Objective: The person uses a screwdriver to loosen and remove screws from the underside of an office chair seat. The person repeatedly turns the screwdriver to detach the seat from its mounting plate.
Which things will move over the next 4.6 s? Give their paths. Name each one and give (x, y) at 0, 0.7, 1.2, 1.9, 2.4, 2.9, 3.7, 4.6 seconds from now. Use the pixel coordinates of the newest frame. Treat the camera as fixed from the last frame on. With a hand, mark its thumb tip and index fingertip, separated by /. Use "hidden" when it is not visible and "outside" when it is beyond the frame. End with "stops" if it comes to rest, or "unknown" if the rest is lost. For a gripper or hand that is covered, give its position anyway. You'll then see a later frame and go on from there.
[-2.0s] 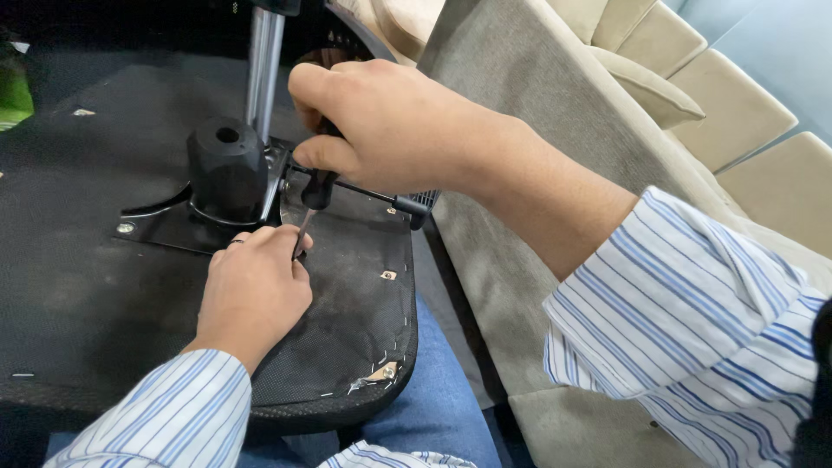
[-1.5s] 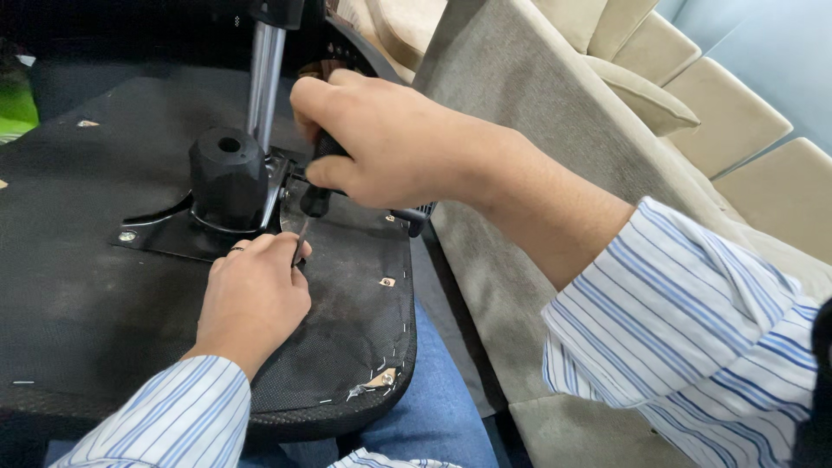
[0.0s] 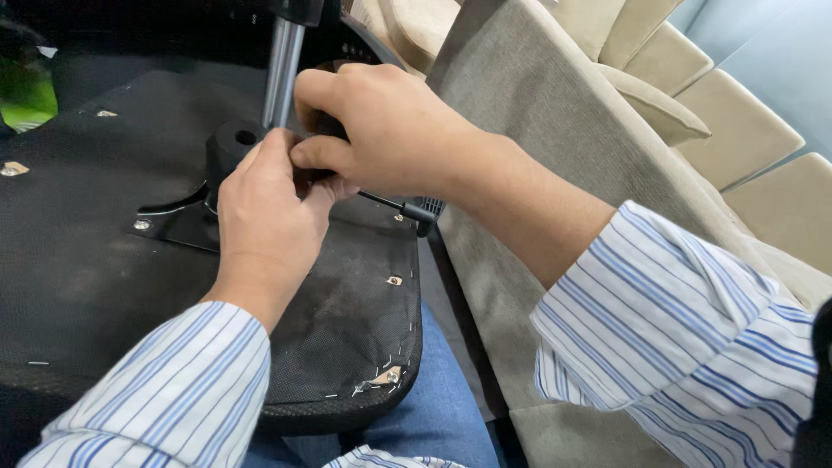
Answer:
black-handled screwdriver: (312, 175) (343, 165) (346, 174) (354, 172) (346, 170) (359, 182) (346, 189) (340, 187)
left hand: (346, 178)/(320, 169) (361, 187)/(332, 176) (376, 190)/(347, 165) (374, 198)/(359, 177) (355, 195)/(342, 182) (360, 203)/(352, 187) (372, 201)/(349, 183) (366, 207)/(348, 177)
right hand: (310, 157)/(330, 131) (356, 167)/(344, 124) (357, 175)/(354, 139) (364, 180)/(340, 153) (359, 178)/(331, 157) (370, 186)/(350, 169) (348, 164)/(350, 148) (344, 159)/(344, 150)

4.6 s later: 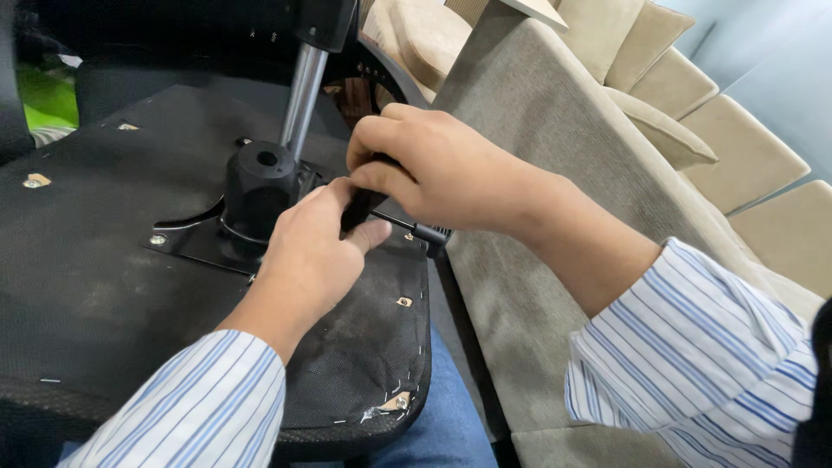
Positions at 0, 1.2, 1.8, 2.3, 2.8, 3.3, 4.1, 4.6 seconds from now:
black-handled screwdriver: (360, 205) (363, 193) (365, 190) (371, 192) (369, 188) (372, 203) (374, 191) (364, 210)
right hand: (366, 179)/(366, 170) (379, 207)/(351, 171) (372, 210)/(354, 162) (390, 207)/(370, 166) (369, 211)/(357, 168) (373, 188)/(395, 168) (376, 208)/(364, 163) (358, 196)/(383, 171)

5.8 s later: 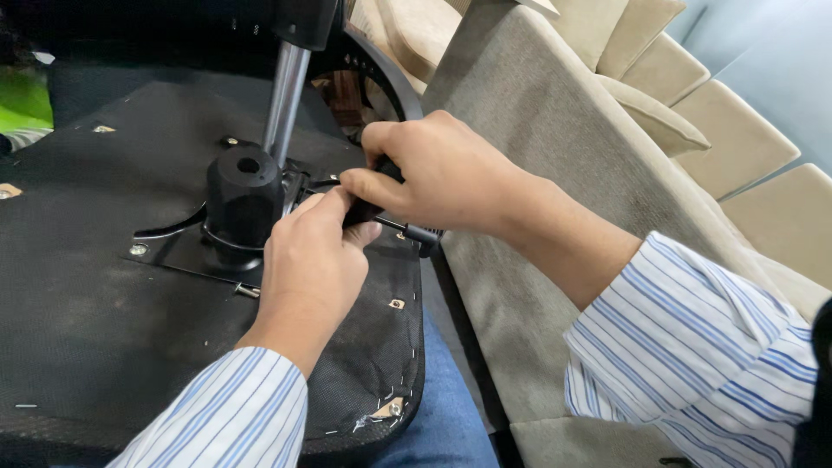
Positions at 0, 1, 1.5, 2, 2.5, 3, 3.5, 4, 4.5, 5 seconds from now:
black-handled screwdriver: (363, 209) (343, 206) (348, 196) (354, 198) (359, 195) (356, 197) (352, 206) stops
left hand: (372, 222)/(362, 196) (358, 222)/(351, 194) (348, 223)/(345, 196) (365, 225)/(353, 200) (356, 227)/(350, 208) (358, 225)/(354, 204) (338, 240)/(334, 249) (329, 263)/(327, 262) stops
right hand: (353, 185)/(385, 173) (338, 191)/(362, 168) (358, 200)/(341, 166) (369, 206)/(335, 166) (372, 199)/(348, 153) (363, 205)/(347, 147) (368, 197)/(379, 152) (384, 194)/(400, 154) (384, 195)/(394, 157) (370, 194)/(383, 161)

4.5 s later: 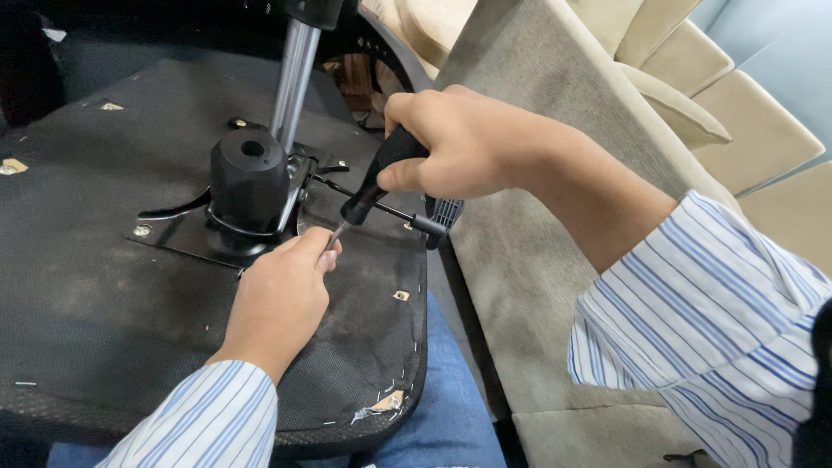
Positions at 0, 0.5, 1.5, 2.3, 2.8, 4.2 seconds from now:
black-handled screwdriver: (365, 196) (366, 195) (374, 201) (386, 207) (385, 200) (378, 202)
left hand: (332, 251)/(334, 250) (330, 252)/(333, 252) (332, 255)/(334, 251) (329, 261)/(329, 251) (330, 264)/(325, 254) (322, 266)/(323, 260)
right hand: (394, 182)/(405, 143) (380, 180)/(394, 148) (375, 184)/(404, 153) (407, 203)/(411, 174) (405, 198)/(398, 156) (413, 206)/(396, 166)

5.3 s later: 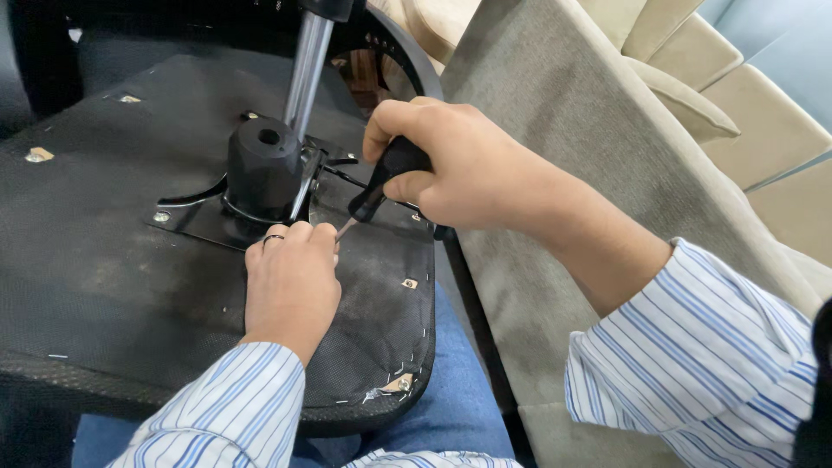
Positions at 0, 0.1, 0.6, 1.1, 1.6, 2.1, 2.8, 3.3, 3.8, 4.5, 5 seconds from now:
black-handled screwdriver: (373, 194) (378, 194) (382, 194) (378, 194) (378, 190) (379, 187) (379, 192) (384, 191) (403, 194) (402, 196) (388, 194)
right hand: (390, 195)/(374, 153) (396, 196)/(380, 155) (404, 203)/(380, 166) (390, 187)/(402, 163) (416, 185)/(390, 134) (402, 177)/(393, 134) (377, 168)/(403, 140) (412, 190)/(395, 147) (432, 195)/(433, 161) (426, 187)/(434, 163) (405, 192)/(400, 154)

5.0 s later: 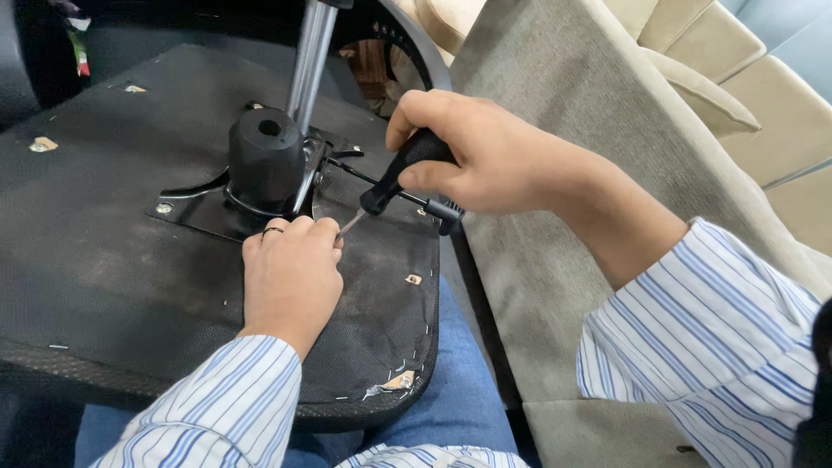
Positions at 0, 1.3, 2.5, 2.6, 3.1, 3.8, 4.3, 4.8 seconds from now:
black-handled screwdriver: (385, 187) (359, 187) (372, 185) (373, 184) (373, 183) (362, 184) (367, 180) (366, 178)
right hand: (403, 185)/(398, 146) (368, 184)/(356, 122) (376, 164)/(371, 117) (376, 165)/(383, 127) (393, 170)/(386, 131) (361, 160)/(372, 133) (371, 166)/(373, 127) (375, 168)/(365, 119)

